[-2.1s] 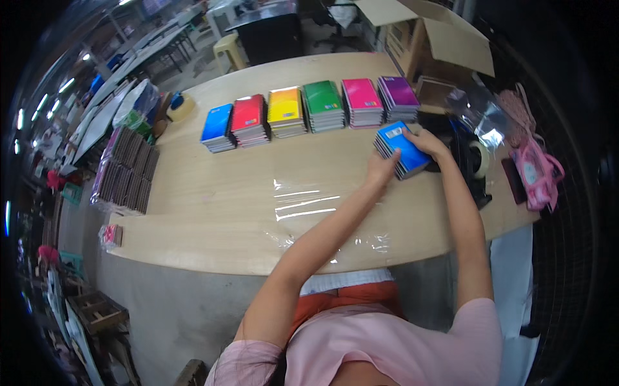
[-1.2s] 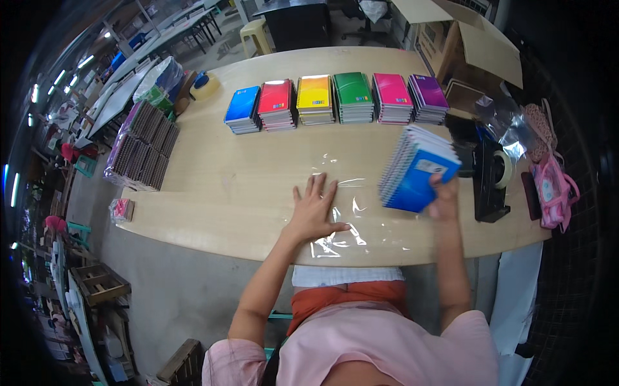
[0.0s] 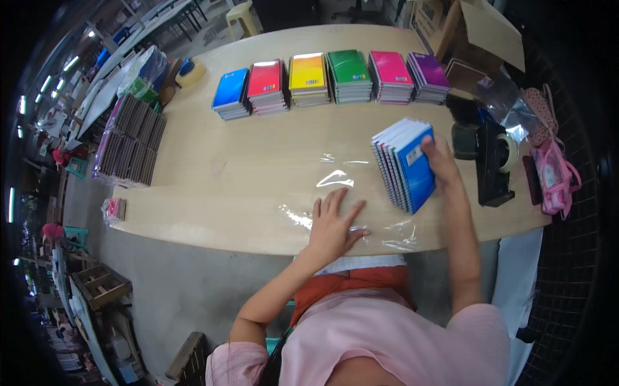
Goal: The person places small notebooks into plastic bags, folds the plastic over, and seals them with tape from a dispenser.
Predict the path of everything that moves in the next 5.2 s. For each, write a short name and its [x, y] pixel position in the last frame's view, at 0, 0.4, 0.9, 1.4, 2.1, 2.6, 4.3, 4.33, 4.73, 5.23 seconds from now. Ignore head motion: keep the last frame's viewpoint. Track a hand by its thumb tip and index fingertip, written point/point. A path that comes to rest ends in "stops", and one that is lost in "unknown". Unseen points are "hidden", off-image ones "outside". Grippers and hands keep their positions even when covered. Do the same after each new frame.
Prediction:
stack of spiral notebooks with blue cover: [404, 166] [384, 173] [379, 176] [377, 176] [374, 174] [374, 174] [375, 175] [376, 174] [371, 180] [372, 179]
clear plastic wrapping sheet: [360, 201] [357, 204] [354, 206] [352, 207] [357, 206] [376, 191] [366, 180] [367, 179] [369, 173] [367, 165]
left hand: [366, 236]/[359, 200] [373, 251]/[369, 223] [373, 251]/[370, 224] [374, 254]/[371, 225] [350, 259]/[358, 240] [335, 204]/[339, 197] [396, 230]/[399, 191] [396, 230]/[400, 191] [396, 228]/[402, 190] [394, 221]/[402, 186]
right hand: [428, 136]/[410, 131] [359, 165]/[367, 150] [354, 170]/[362, 154] [351, 170]/[361, 156] [374, 171]/[382, 137] [426, 215]/[424, 205] [376, 143]/[388, 154] [377, 143]/[389, 154] [391, 130]/[392, 114] [391, 137]/[388, 131]

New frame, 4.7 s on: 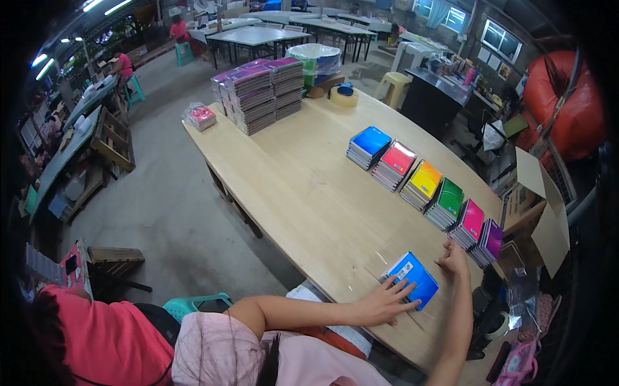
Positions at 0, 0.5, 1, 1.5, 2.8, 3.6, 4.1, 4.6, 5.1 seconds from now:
stack of spiral notebooks with blue cover: [410, 280] [410, 280] [410, 280] [406, 275] [416, 265] [420, 269] stops
clear plastic wrapping sheet: [404, 276] [409, 269] [404, 274] [401, 271] [412, 260] [417, 269] stops
left hand: [394, 324]/[422, 301] [396, 318]/[424, 298] [400, 315]/[425, 294] [400, 318]/[421, 295] [406, 298]/[418, 291] [404, 292]/[419, 278] [411, 290]/[423, 269] [416, 291]/[425, 267] [420, 291]/[428, 267]
right hand: [437, 260]/[446, 251] [435, 265]/[437, 259] [437, 265]/[434, 260] [425, 273]/[422, 267] [430, 270]/[429, 268] [424, 270]/[424, 269] [426, 269]/[426, 269] [425, 271]/[426, 273] [421, 273]/[423, 272]

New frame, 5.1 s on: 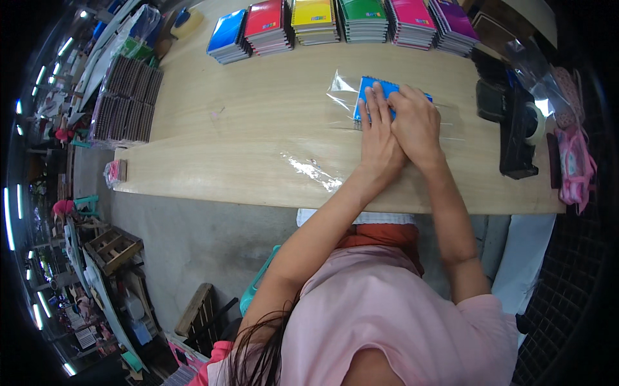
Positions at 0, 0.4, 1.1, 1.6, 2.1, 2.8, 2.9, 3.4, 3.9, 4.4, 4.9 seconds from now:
stack of spiral notebooks with blue cover: [391, 102] [394, 108] [392, 109] [397, 109] [395, 110] [393, 110] [395, 110] [394, 109] [391, 109] [380, 106] [393, 125]
clear plastic wrapping sheet: [387, 104] [392, 111] [390, 110] [394, 109] [392, 110] [390, 110] [392, 110] [392, 110] [389, 110] [376, 106] [393, 122]
left hand: [410, 130]/[397, 95] [348, 148]/[369, 121] [391, 137]/[408, 112] [392, 138]/[407, 116] unknown
right hand: [393, 109]/[394, 107] [388, 131]/[389, 110] [410, 146]/[416, 115] [537, 154]/[542, 151] [540, 166]/[537, 161] [431, 111]/[443, 57] [402, 103]/[402, 39] [418, 108]/[414, 50] [428, 121]/[419, 57] [373, 102]/[380, 77] [380, 150]/[414, 98]

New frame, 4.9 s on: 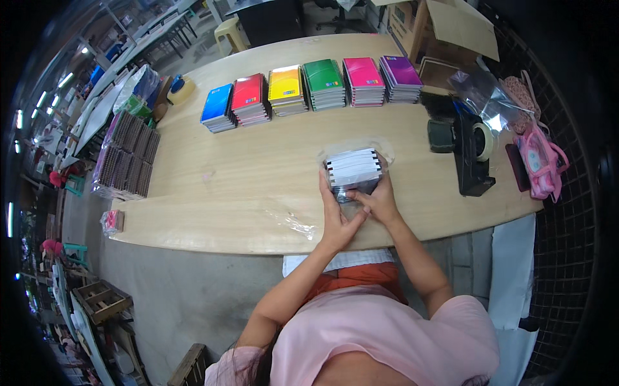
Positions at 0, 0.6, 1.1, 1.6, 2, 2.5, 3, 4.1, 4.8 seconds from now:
left hand: [367, 207]/[320, 168] [351, 201]/[344, 171] [337, 203]/[355, 167] [334, 212]/[363, 176] [336, 214]/[364, 177] [347, 213]/[358, 173] [343, 214]/[359, 176] [336, 212]/[349, 174] [341, 206]/[357, 175]
right hand: [345, 195]/[370, 148] [371, 119]/[378, 109] [389, 157]/[380, 152] [370, 165]/[367, 159] [361, 173]/[344, 136] [355, 165]/[345, 121] [388, 221]/[384, 202] [466, 183]/[461, 183] [364, 158]/[366, 98]

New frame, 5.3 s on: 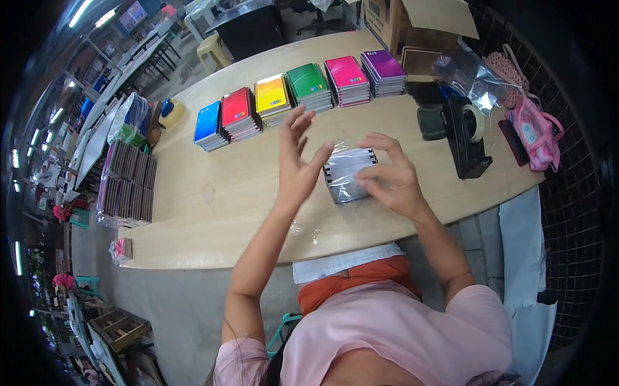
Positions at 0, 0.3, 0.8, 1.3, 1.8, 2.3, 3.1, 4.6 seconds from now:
stack of spiral notebooks with blue cover: [350, 175] [349, 178] [352, 175] [352, 177] [353, 176] [351, 177] [350, 178] [363, 178]
clear plastic wrapping sheet: [350, 177] [349, 180] [352, 178] [352, 179] [353, 178] [351, 180] [350, 181] [363, 181]
left hand: [332, 151]/[317, 123] [334, 119]/[334, 107] [343, 178]/[347, 166] [344, 190]/[345, 165] [342, 162]/[335, 135] [346, 176]/[336, 175] [344, 175]/[345, 166] [354, 181]/[358, 176]
right hand: [370, 185]/[369, 154] [370, 182]/[370, 157] [370, 181]/[367, 167] [373, 170]/[374, 156] [367, 184]/[366, 160] [361, 166]/[368, 163] [361, 172]/[356, 160] [417, 168]/[411, 176]

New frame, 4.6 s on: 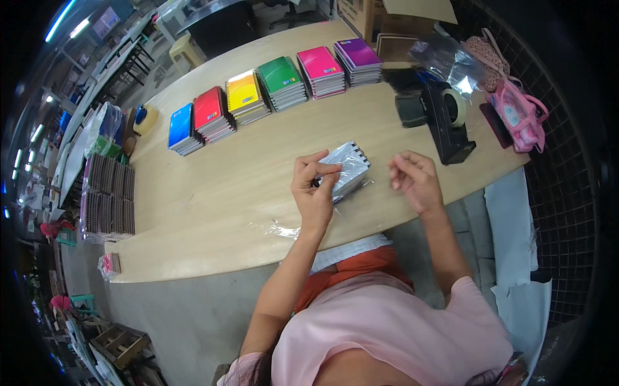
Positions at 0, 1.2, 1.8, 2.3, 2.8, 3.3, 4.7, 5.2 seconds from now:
stack of spiral notebooks with blue cover: [343, 171] [342, 170] [347, 168] [330, 184] [328, 176] stops
clear plastic wrapping sheet: [343, 174] [342, 172] [350, 166] [330, 184] [328, 174] [327, 176] stops
left hand: [335, 174]/[338, 169] [345, 187]/[348, 163] [336, 193]/[300, 150] [292, 194]/[300, 159] [339, 211]/[308, 150] [345, 198]/[302, 179] [315, 240]/[341, 184] [331, 214]/[342, 181]
right hand: [399, 156]/[394, 165] [350, 186]/[354, 198] [349, 198]/[345, 170] [366, 183]/[350, 141] [337, 213]/[337, 142] [354, 192]/[356, 170] [326, 170]/[314, 167] [324, 173]/[320, 107]

